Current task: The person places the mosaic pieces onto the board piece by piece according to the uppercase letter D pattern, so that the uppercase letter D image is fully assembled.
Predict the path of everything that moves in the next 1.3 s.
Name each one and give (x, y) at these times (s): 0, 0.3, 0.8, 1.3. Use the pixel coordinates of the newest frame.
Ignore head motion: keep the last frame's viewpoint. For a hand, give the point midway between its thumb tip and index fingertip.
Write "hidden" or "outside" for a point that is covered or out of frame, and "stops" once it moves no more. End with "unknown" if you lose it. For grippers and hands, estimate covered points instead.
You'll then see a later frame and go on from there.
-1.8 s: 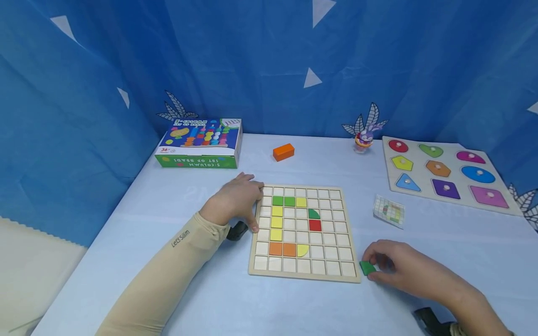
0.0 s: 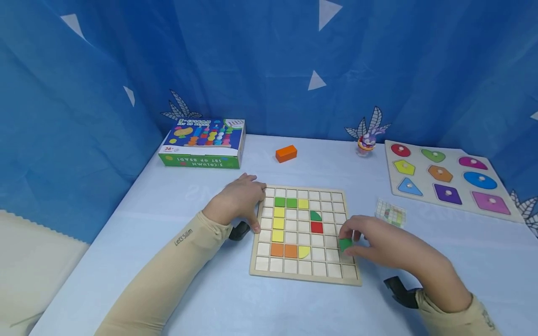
green quarter-circle mosaic piece: (345, 245) (329, 240) (319, 239) (316, 240)
right hand: (343, 252) (326, 245) (315, 246) (314, 246)

